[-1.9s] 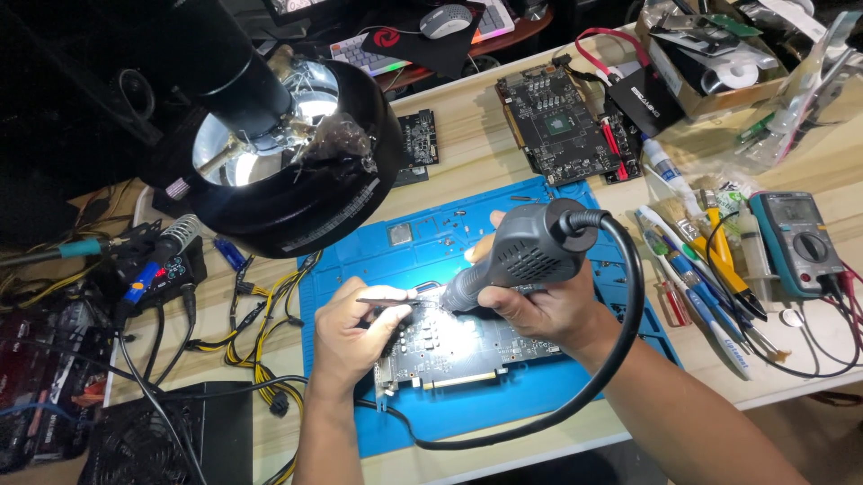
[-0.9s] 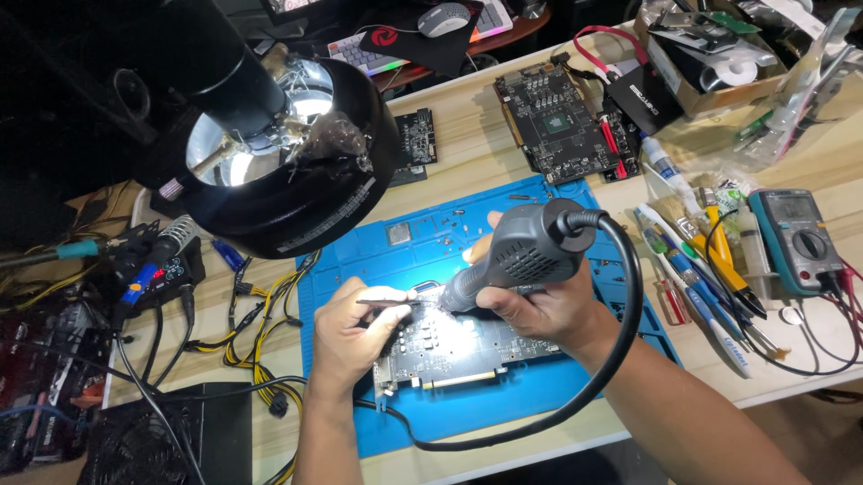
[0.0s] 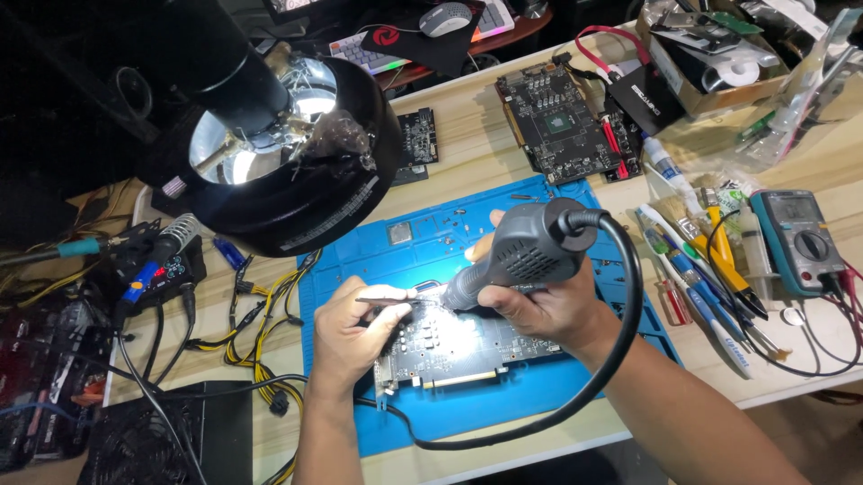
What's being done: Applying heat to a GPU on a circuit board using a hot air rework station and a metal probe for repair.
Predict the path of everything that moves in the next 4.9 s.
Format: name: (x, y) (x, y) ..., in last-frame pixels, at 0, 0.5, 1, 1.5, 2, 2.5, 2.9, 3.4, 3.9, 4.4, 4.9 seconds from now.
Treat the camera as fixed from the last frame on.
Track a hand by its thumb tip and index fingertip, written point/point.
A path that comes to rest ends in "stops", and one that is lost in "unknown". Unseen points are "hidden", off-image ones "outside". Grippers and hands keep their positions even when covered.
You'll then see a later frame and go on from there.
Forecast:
thin metal tweezers: (394, 300) (360, 293) (345, 294) (342, 297) (364, 298) (381, 297) (384, 297) (389, 299) stops
left hand: (407, 305)/(402, 293) (391, 299)/(380, 284) (372, 291)/(358, 277) (381, 294)/(368, 283) (392, 298)/(383, 289) (400, 300)/(391, 292) (402, 299)/(395, 293) (406, 302)/(398, 294) stops
right hand: (482, 293)/(492, 224) (485, 293)/(497, 222) (487, 287)/(502, 213) (489, 286)/(504, 215) (491, 284)/(499, 222) (488, 287)/(503, 217) (484, 292)/(498, 222) (486, 289)/(504, 212) (489, 286)/(506, 207) (488, 287)/(504, 214) (484, 289)/(498, 225)

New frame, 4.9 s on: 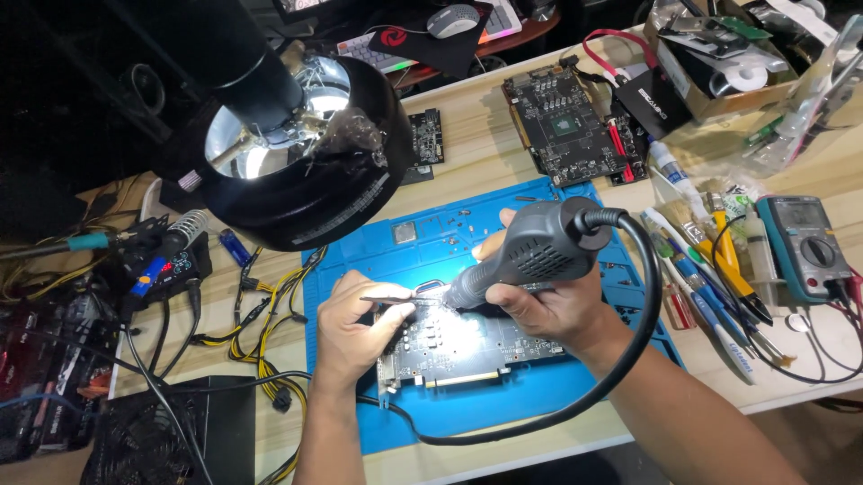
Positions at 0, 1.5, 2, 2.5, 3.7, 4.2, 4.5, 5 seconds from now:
right hand: (488, 288)/(504, 225) (486, 289)/(500, 217) (489, 289)/(501, 218) (487, 289)/(502, 220) (486, 288)/(489, 257) (485, 291)/(491, 244) (486, 292)/(494, 240) (486, 292)/(495, 230)

